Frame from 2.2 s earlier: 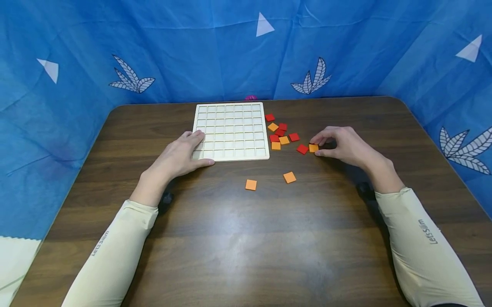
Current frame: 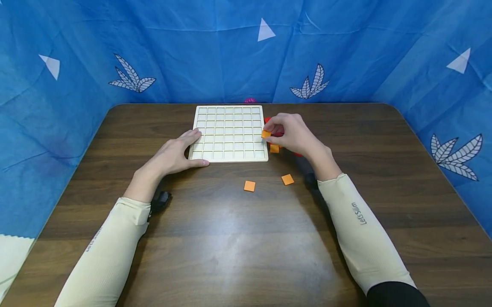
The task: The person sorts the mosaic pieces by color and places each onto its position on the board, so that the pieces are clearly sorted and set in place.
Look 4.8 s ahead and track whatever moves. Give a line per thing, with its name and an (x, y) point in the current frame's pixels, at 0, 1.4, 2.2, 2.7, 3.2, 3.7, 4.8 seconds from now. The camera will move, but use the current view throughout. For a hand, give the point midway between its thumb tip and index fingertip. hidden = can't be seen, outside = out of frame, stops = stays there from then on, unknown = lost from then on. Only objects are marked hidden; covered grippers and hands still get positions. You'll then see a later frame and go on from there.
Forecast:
orange square tile: (266, 134) (219, 135) (212, 138) stops
right hand: (265, 135) (217, 137) (211, 138) (209, 139) (231, 129) (264, 125) (272, 129)

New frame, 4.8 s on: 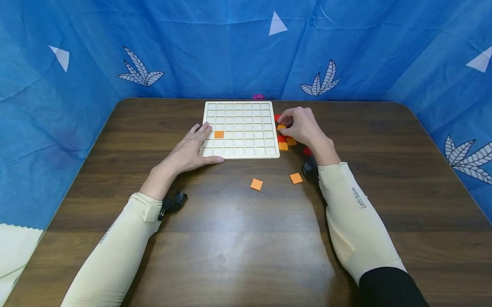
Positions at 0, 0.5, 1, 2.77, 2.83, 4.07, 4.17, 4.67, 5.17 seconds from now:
orange square tile: (281, 127) (279, 125) (261, 125) (228, 135) stops
right hand: (280, 126) (277, 123) (258, 124) (225, 137) (225, 137) (251, 133) (259, 134) (289, 138) (292, 140)

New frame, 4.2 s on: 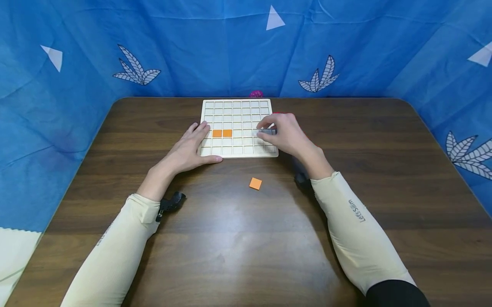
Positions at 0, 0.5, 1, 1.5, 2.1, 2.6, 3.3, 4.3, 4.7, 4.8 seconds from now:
orange square tile: hidden hidden (290, 139) (291, 140) (290, 141) (291, 140) (272, 131) (241, 131) (237, 133) (237, 134)
right hand: (257, 131) (288, 135) (291, 137) (291, 140) (291, 141) (290, 140) (270, 131) (239, 132) stops

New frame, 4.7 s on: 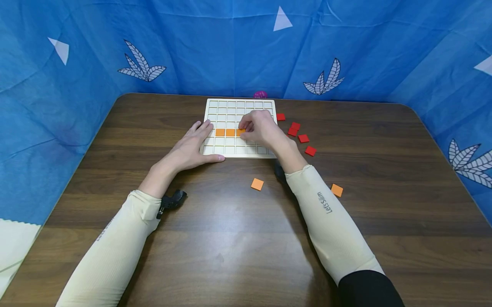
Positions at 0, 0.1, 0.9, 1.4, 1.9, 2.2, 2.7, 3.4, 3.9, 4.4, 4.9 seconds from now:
orange square tile: (258, 184) (258, 184) (258, 184) (258, 184) (258, 184) (258, 184) (258, 181) (264, 160) (261, 140) (257, 127) (256, 131)
right hand: (239, 133) (239, 133) (242, 136) (247, 144) (257, 161) (256, 173) (256, 183) (263, 161) (261, 141) (256, 127) (255, 131)

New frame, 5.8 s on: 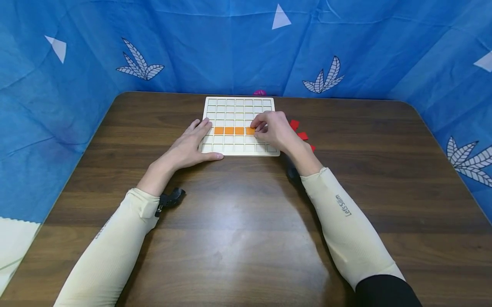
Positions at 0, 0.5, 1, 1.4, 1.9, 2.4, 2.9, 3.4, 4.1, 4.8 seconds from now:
orange square tile: (284, 144) (284, 144) (284, 144) (284, 144) (284, 144) (284, 147) (285, 147) (284, 139) (262, 130) (260, 131)
right hand: (253, 131) (251, 134) (257, 134) (280, 136) (287, 144) (285, 148) (286, 148) (285, 140) (263, 130) (260, 131)

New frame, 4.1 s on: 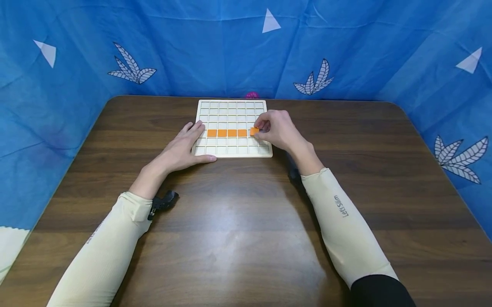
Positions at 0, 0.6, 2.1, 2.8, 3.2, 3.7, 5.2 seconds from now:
orange square tile: hidden hidden hidden (328, 187) (328, 187) (327, 188) (321, 177)
right hand: (256, 132) (253, 133) (266, 145) (312, 154) (329, 161) (325, 180) (323, 181)

